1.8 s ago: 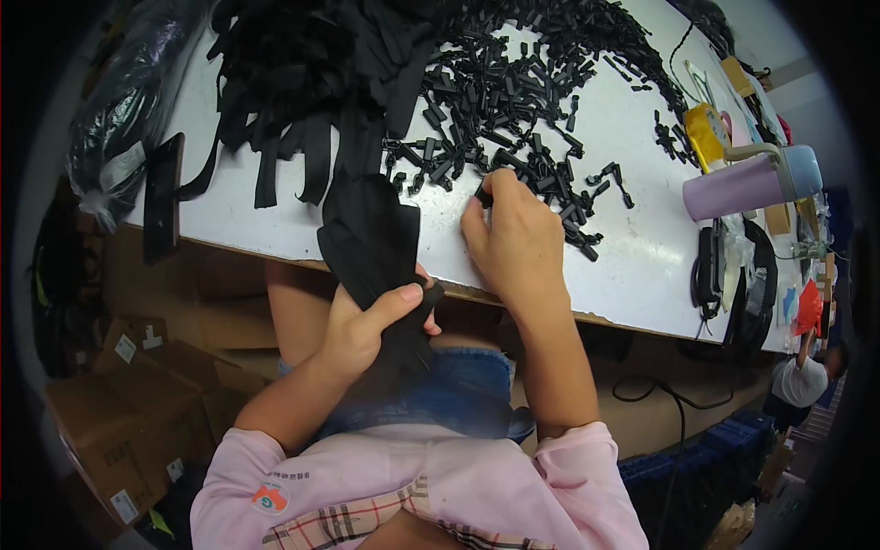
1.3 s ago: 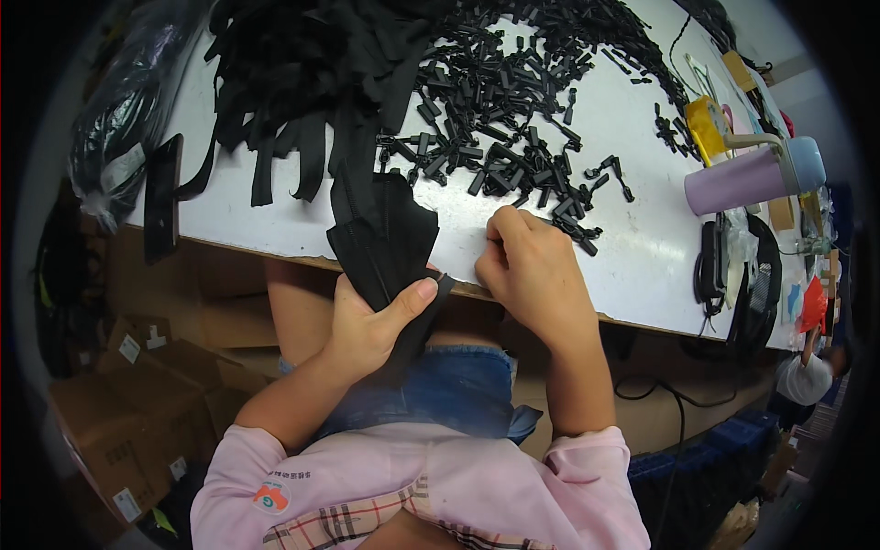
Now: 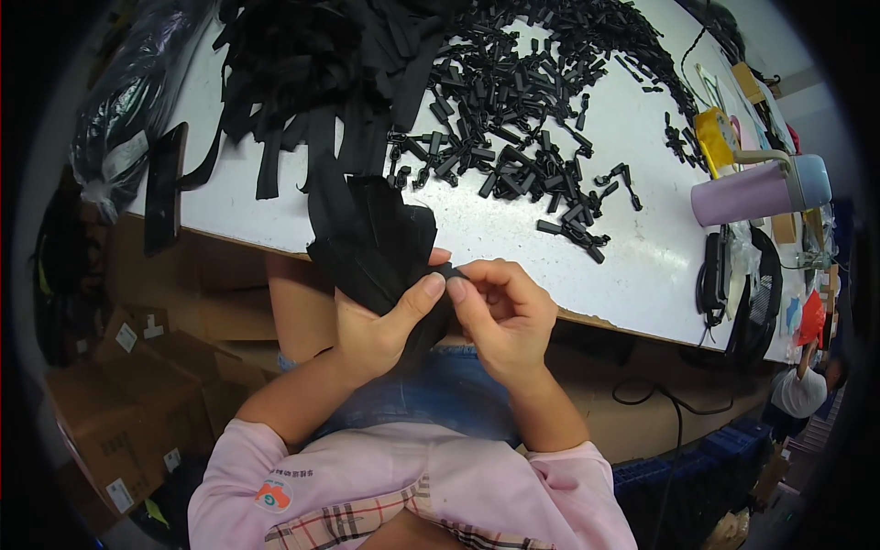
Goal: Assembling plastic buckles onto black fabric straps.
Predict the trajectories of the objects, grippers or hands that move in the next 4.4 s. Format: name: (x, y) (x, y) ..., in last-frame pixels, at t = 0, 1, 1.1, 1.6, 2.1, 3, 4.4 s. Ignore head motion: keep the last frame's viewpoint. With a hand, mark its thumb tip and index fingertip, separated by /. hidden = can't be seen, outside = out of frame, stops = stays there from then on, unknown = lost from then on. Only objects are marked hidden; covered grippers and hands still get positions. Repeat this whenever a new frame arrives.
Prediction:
bundle of black fabric straps: (381, 257) (384, 250) (384, 249) (383, 255) (383, 254) (396, 259) (405, 259)
left hand: (434, 283)/(426, 243) (435, 288)/(445, 257) (434, 286)/(444, 256) (430, 286)/(434, 249) (428, 282)/(432, 260) (428, 312)/(431, 327) (432, 303)/(437, 307)
right hand: (452, 289)/(459, 276) (455, 290)/(461, 297) (457, 288)/(459, 291) (451, 291)/(444, 289) (442, 298)/(453, 288) (450, 305)/(456, 248) (443, 286)/(442, 250)

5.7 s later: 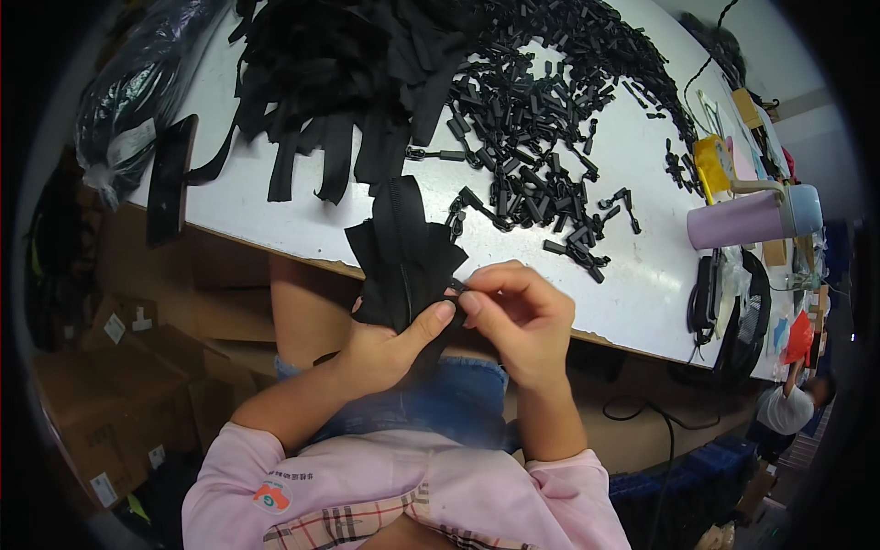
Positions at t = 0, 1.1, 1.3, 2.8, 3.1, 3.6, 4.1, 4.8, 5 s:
bundle of black fabric straps: (406, 265) (393, 271) (393, 270) (367, 245) (381, 255) (361, 263) (423, 282) (387, 269) (411, 299)
left hand: (445, 308)/(447, 289) (450, 315)/(450, 292) (448, 314)/(455, 292) (409, 275)/(418, 264) (417, 287)/(428, 281) (413, 293)/(423, 295) (441, 338)/(464, 319) (417, 299)/(427, 309) (448, 377)/(456, 315)
right hand: (475, 293)/(479, 275) (462, 316)/(466, 312) (465, 312)/(468, 311) (580, 392)/(596, 373) outside unknown

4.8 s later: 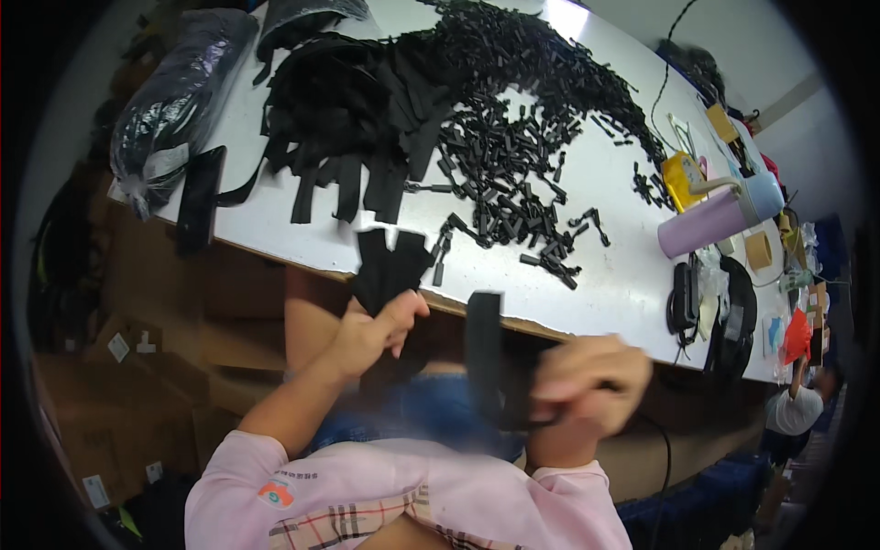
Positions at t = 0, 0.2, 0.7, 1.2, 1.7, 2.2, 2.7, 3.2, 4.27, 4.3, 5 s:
bundle of black fabric straps: (389, 278) (408, 293) (405, 290) (389, 305) (387, 344) (388, 323) (389, 287) (399, 296) stops
black plastic buckle: (478, 238) (478, 238) (478, 238) (478, 238) (478, 238) (478, 238) (486, 252) (452, 278) (445, 287) (445, 288) (449, 279)
left hand: (414, 300)/(422, 313) (439, 360)/(445, 311) (428, 319)/(430, 308) (435, 332)/(433, 310) (435, 333)/(431, 316) (431, 322)/(429, 306) (429, 315)/(431, 302) (440, 318)/(440, 308) (437, 323)/(445, 304) (437, 324)/(446, 305) (437, 317)/(446, 296)
right hand: (582, 409)/(547, 395) (433, 320)/(422, 299) (475, 275)/(497, 243) (456, 327)/(456, 327) (448, 320)/(449, 328) (461, 294)/(467, 275) (481, 275)/(489, 261) (463, 315)/(463, 306) (455, 323)/(458, 322) (455, 323)/(458, 322) (450, 315)/(455, 312)

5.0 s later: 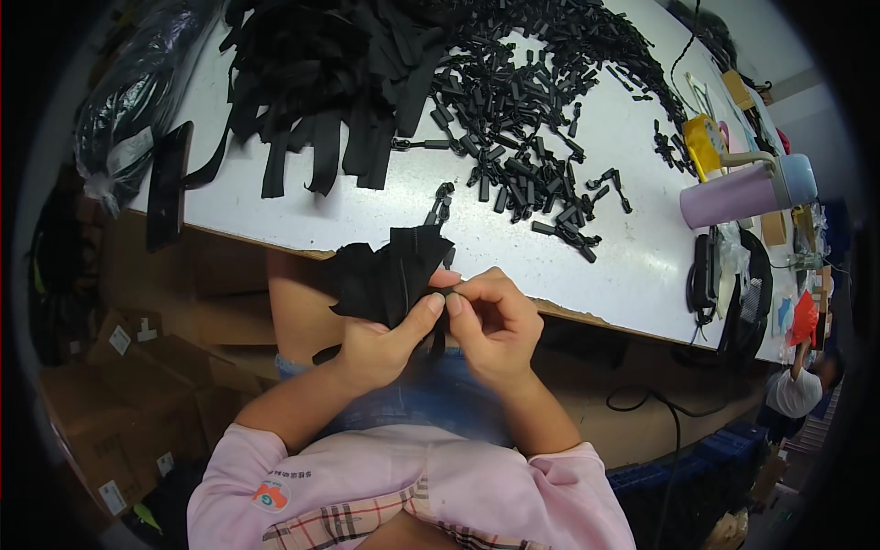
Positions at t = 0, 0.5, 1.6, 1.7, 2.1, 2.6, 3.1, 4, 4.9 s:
bundle of black fabric straps: (390, 279) (404, 276) (394, 272) (393, 272) (401, 291) (397, 311) (401, 295) (400, 301) (398, 286)
black plastic buckle: (448, 258) hidden (454, 261) (453, 262) (449, 284) (442, 314) (442, 306) (446, 307) (446, 299)
left hand: (435, 302)/(445, 276) (439, 316)/(445, 289) (437, 301)/(447, 275) (437, 302)/(445, 273) (436, 304)/(447, 277) (432, 312)/(418, 295) (429, 321)/(434, 297) (434, 320)/(440, 308) (433, 313)/(435, 300)
right hand: (451, 298)/(456, 294) (461, 304)/(462, 305) (454, 302)/(458, 295) (451, 305)/(453, 300) (452, 303)/(447, 303) (443, 322)/(453, 308) (446, 321)/(451, 302) (451, 320)/(455, 304) (455, 316)/(457, 299)

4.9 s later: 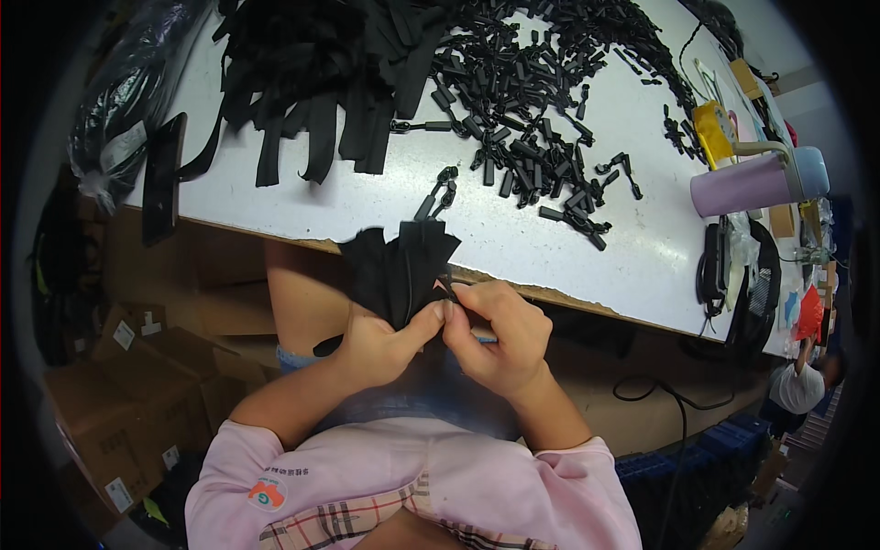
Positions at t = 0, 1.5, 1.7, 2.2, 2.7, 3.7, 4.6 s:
bundle of black fabric straps: (399, 275) (375, 262) (381, 282) (374, 246) (400, 272) (385, 258) (379, 266)
black plastic buckle: (551, 213) (551, 213) (551, 213) (510, 238) (458, 269) hidden hidden
left hand: (435, 303)/(438, 290) (423, 317)/(423, 282) (436, 315)/(433, 282) (413, 270)/(420, 255) (447, 288)/(451, 278) (436, 294)/(445, 266) (428, 281)/(426, 269)
right hand: (458, 306)/(461, 289) (440, 303)/(439, 295) (448, 301)/(443, 295) (508, 223)/(524, 202) (472, 291)/(472, 276) (460, 296)/(462, 294) (440, 298)/(450, 287)

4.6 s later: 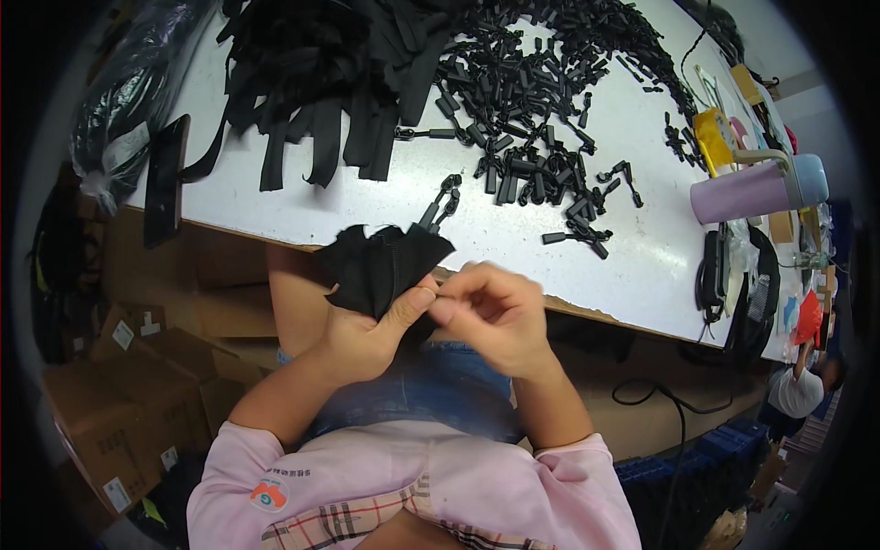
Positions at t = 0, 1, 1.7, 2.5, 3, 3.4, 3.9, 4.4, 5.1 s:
bundle of black fabric straps: (384, 272) (382, 271) (376, 248) (397, 255) (402, 257) (390, 253) (419, 273) (367, 279) (392, 276)
black plastic buckle: (554, 238) (554, 238) (558, 236) (562, 235) (546, 203) hidden hidden hidden hidden
left hand: (432, 288)/(430, 276) (444, 301)/(446, 291) (419, 273)/(422, 259) (428, 284)/(433, 265) (439, 283)/(442, 263) (445, 280)/(443, 264) (445, 290)/(447, 272) (424, 305)/(424, 268) (438, 303)/(444, 276)
right hand: (443, 305)/(453, 293) (460, 302)/(452, 291) (525, 208)/(528, 201) (564, 227)/(568, 215) (551, 213)/(560, 211) (530, 234)/(538, 225) (468, 293)/(463, 279) (444, 306)/(451, 299) (453, 303)/(456, 301)

